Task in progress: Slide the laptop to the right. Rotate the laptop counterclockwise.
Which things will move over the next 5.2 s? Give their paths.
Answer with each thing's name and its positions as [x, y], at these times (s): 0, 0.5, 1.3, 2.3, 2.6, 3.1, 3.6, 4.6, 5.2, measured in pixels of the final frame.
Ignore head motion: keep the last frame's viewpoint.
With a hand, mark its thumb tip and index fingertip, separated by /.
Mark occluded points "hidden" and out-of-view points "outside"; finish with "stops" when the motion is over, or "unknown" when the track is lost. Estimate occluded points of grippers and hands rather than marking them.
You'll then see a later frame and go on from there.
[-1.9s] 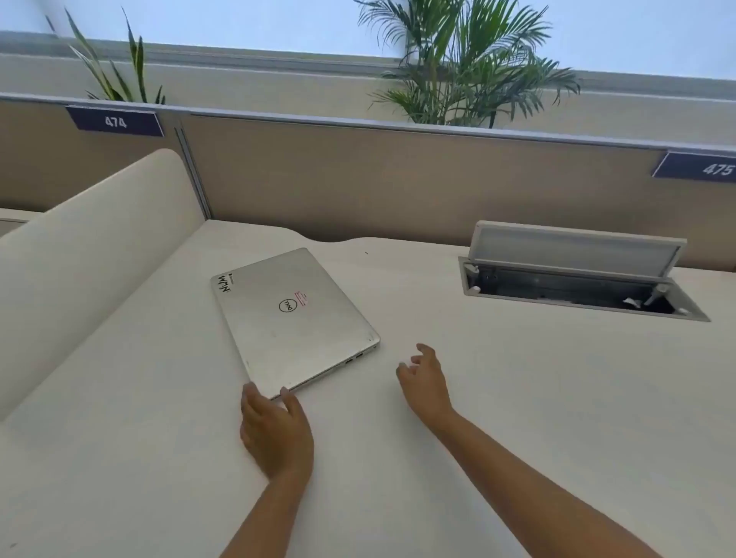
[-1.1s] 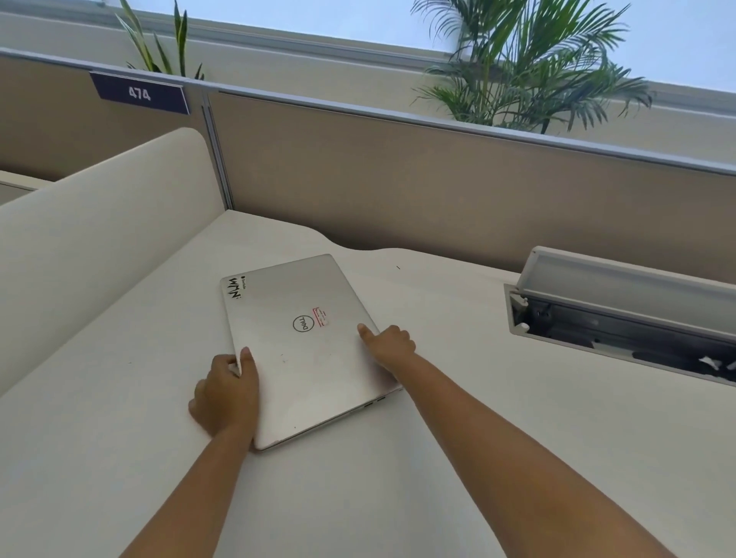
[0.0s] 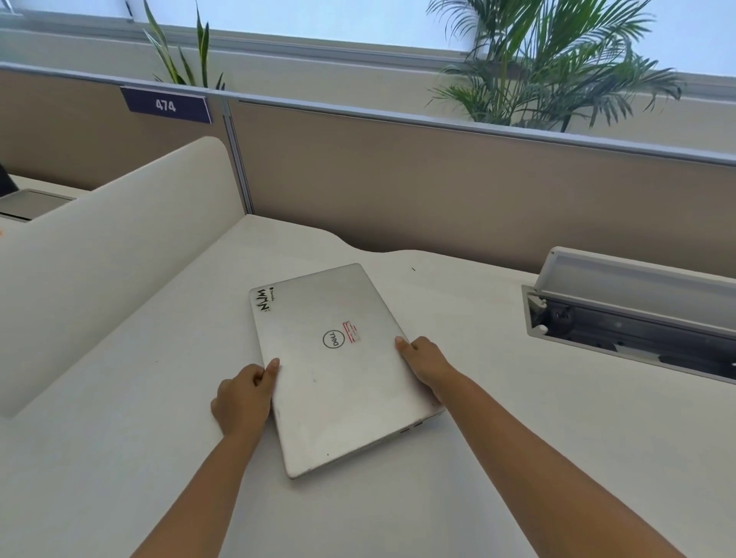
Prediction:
silver Dell laptop: [339, 359] [391, 432] outside outside outside outside outside outside outside
left hand: [272, 358]/[262, 392] [315, 428]/[304, 466] [356, 534]/outside [358, 555]/outside [361, 557]/outside outside [353, 555]/outside outside [369, 424]/[347, 402]
right hand: [398, 335]/[410, 356] [462, 399]/[476, 426] [535, 495]/[560, 545] [537, 511]/outside [542, 511]/outside [542, 515]/outside [542, 520]/outside [567, 542]/[578, 536] outside

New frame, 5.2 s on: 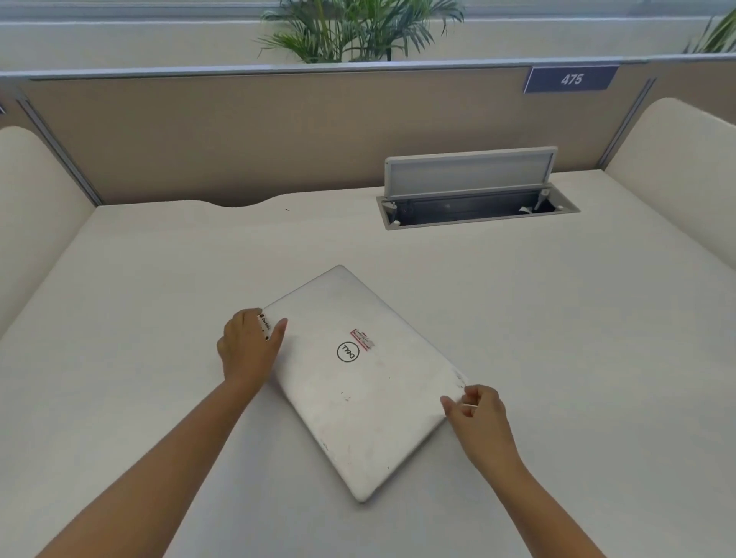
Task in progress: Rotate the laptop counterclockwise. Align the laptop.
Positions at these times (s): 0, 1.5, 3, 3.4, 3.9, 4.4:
silver Dell laptop: [353, 370] [353, 370] [356, 371] [359, 367] [361, 360] [364, 352]
left hand: [280, 323]/[258, 318] [293, 319]/[263, 312] [280, 312]/[251, 330] [270, 317]/[253, 342] [257, 350]/[252, 376] [258, 362]/[253, 392]
right hand: [444, 398]/[462, 392] [435, 406]/[432, 412] [440, 399]/[441, 398] [452, 376]/[446, 375] [459, 335]/[443, 340] [451, 313]/[436, 318]

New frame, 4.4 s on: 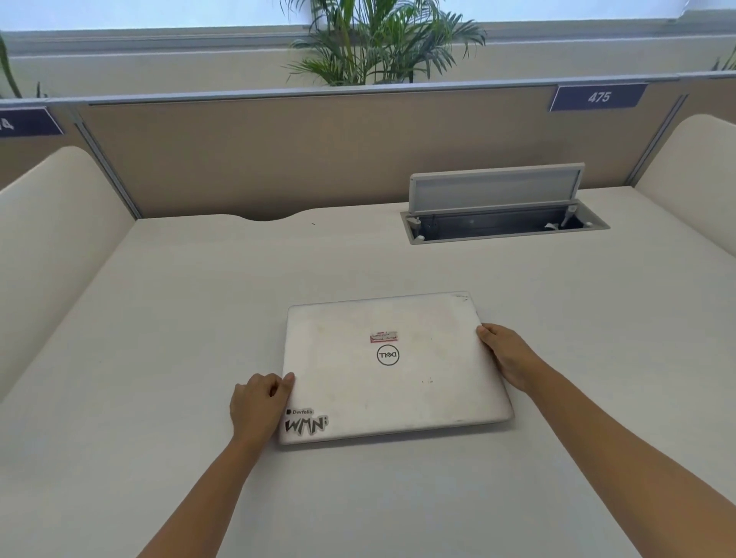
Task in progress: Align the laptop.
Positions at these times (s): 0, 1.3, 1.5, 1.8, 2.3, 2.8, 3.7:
left hand: [285, 373]/[279, 402] [283, 375]/[277, 401] [282, 375]/[277, 402] [280, 375]/[278, 404] [285, 378]/[281, 407] [349, 388]/[342, 381] [374, 388]/[364, 370]
right hand: [478, 328]/[463, 333] [474, 319]/[464, 323] [473, 317]/[465, 329] [474, 319]/[470, 332] [477, 318]/[475, 333] [435, 340]/[434, 315] [425, 351]/[428, 320]

